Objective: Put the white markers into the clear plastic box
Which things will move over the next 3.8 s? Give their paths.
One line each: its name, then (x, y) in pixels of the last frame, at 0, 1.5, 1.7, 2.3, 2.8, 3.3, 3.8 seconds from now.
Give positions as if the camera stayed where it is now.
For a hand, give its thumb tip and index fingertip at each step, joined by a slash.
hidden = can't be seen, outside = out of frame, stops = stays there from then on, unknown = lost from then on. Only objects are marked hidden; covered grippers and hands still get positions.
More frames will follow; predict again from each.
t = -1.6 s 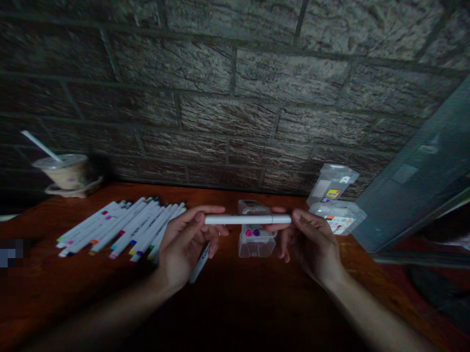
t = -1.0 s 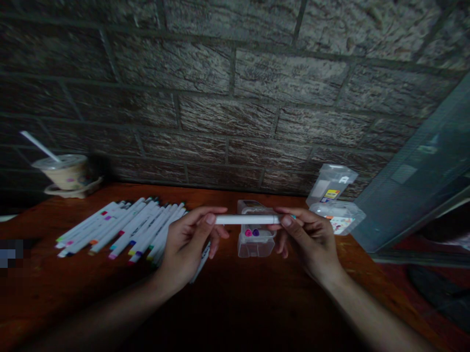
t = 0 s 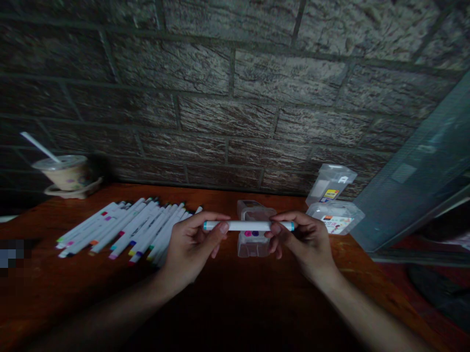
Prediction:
left hand: (229, 223)/(231, 221) (209, 214)/(224, 211) (212, 217)/(227, 213) (233, 227)/(233, 221) (230, 225)/(232, 221) (227, 222)/(231, 218) (217, 215)/(227, 212)
right hand: (271, 226)/(272, 223) (288, 212)/(271, 213) (288, 212)/(272, 213) (268, 228)/(272, 222) (270, 225)/(270, 223) (273, 223)/(271, 221) (285, 216)/(272, 210)

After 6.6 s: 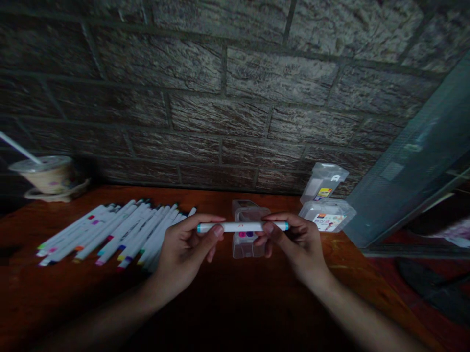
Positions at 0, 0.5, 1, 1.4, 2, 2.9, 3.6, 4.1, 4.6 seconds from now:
left hand: (223, 226)/(224, 223) (219, 221)/(226, 217) (209, 215)/(219, 212) (204, 215)/(218, 211) (201, 216)/(217, 211) (212, 219)/(220, 215) (224, 229)/(221, 222) (218, 222)/(220, 217) (208, 214)/(215, 208)
right hand: (263, 224)/(262, 221) (268, 219)/(262, 223) (278, 215)/(264, 215) (280, 214)/(264, 216) (281, 214)/(267, 216) (281, 211)/(263, 212) (259, 230)/(261, 222) (271, 219)/(265, 221) (281, 211)/(262, 213)

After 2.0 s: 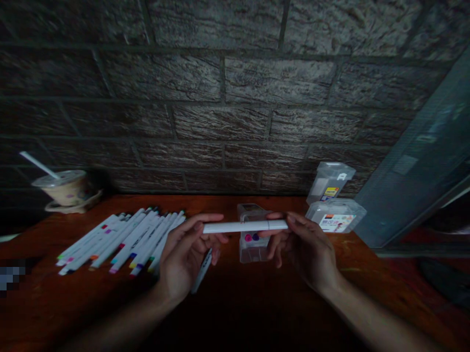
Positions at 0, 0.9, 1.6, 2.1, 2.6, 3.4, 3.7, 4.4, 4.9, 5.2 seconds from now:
left hand: (207, 223)/(222, 218) (217, 226)/(225, 221) (230, 235)/(227, 228) (223, 228)/(226, 223) (214, 220)/(220, 214) (210, 220)/(220, 215) (207, 218)/(218, 213) (228, 230)/(225, 225) (232, 234)/(227, 230) (228, 232)/(225, 229)
right hand: (285, 218)/(271, 221) (286, 215)/(268, 217) (265, 235)/(266, 226) (276, 223)/(270, 226) (285, 215)/(267, 217) (288, 214)/(266, 216) (288, 214)/(269, 216) (270, 228)/(267, 223) (264, 234)/(271, 231) (270, 229)/(270, 229)

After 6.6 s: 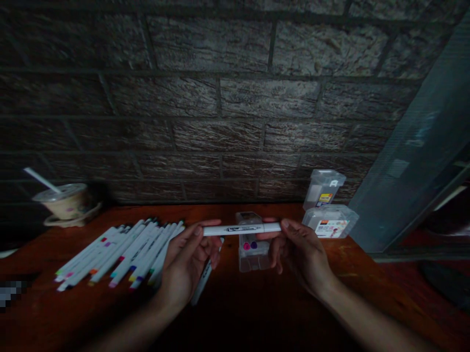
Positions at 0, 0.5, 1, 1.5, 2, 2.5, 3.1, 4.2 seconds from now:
white marker with turquoise ends: (242, 230) (242, 230) (246, 228) (246, 237) stops
left hand: (207, 226)/(218, 221) (205, 226)/(218, 222) (212, 228)/(222, 224) (230, 237)/(228, 234) (231, 237)/(228, 235) (229, 236)/(227, 235) (230, 242)/(227, 238) (228, 245)/(225, 234)
right hand: (280, 220)/(266, 224) (278, 222)/(266, 223) (278, 220)/(264, 227) (262, 237)/(263, 232) (261, 240)/(262, 233) (259, 244)/(259, 232) (260, 247)/(262, 237) (261, 245)/(263, 238)

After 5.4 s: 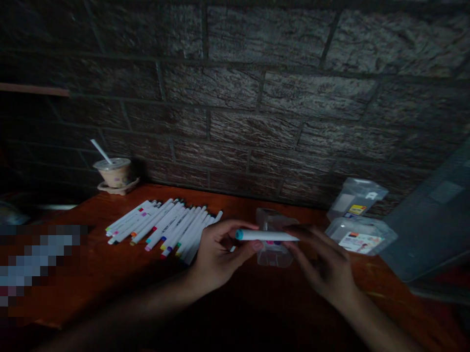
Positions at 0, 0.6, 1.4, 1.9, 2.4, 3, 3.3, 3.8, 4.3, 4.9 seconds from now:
white marker with turquoise ends: (268, 236) (269, 238) (268, 244) (269, 245) (264, 243) (313, 249) (319, 263) (312, 259) (311, 260) (292, 232)
left hand: (261, 242)/(259, 231) (263, 236)/(254, 235) (265, 249)/(263, 237) (268, 253)/(264, 241) (263, 250)/(262, 239) (312, 254)/(319, 246) (315, 260)/(323, 253) (308, 259)/(318, 250) (306, 260)/(319, 252) (298, 236)/(293, 238)
right hand: (291, 246)/(284, 233) (287, 255)/(279, 235) (285, 255)/(281, 245) (286, 255)/(282, 244) (283, 255)/(279, 240) (301, 249)/(299, 237) (301, 251)/(298, 241) (299, 253)/(296, 241) (299, 253)/(298, 242) (297, 250)/(299, 238)

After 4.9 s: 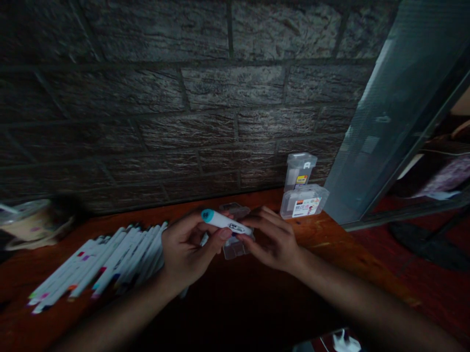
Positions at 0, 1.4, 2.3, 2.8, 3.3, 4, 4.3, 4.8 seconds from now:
white marker with turquoise ends: (229, 224) (242, 250) (242, 250) (242, 249) (241, 250) (223, 221) stops
left hand: (230, 226)/(228, 230) (239, 253)/(241, 239) (240, 254)/(239, 236) (240, 254)/(239, 238) (241, 254)/(240, 238) (220, 219)/(218, 212) (220, 220)/(217, 213) (221, 222)/(218, 220)

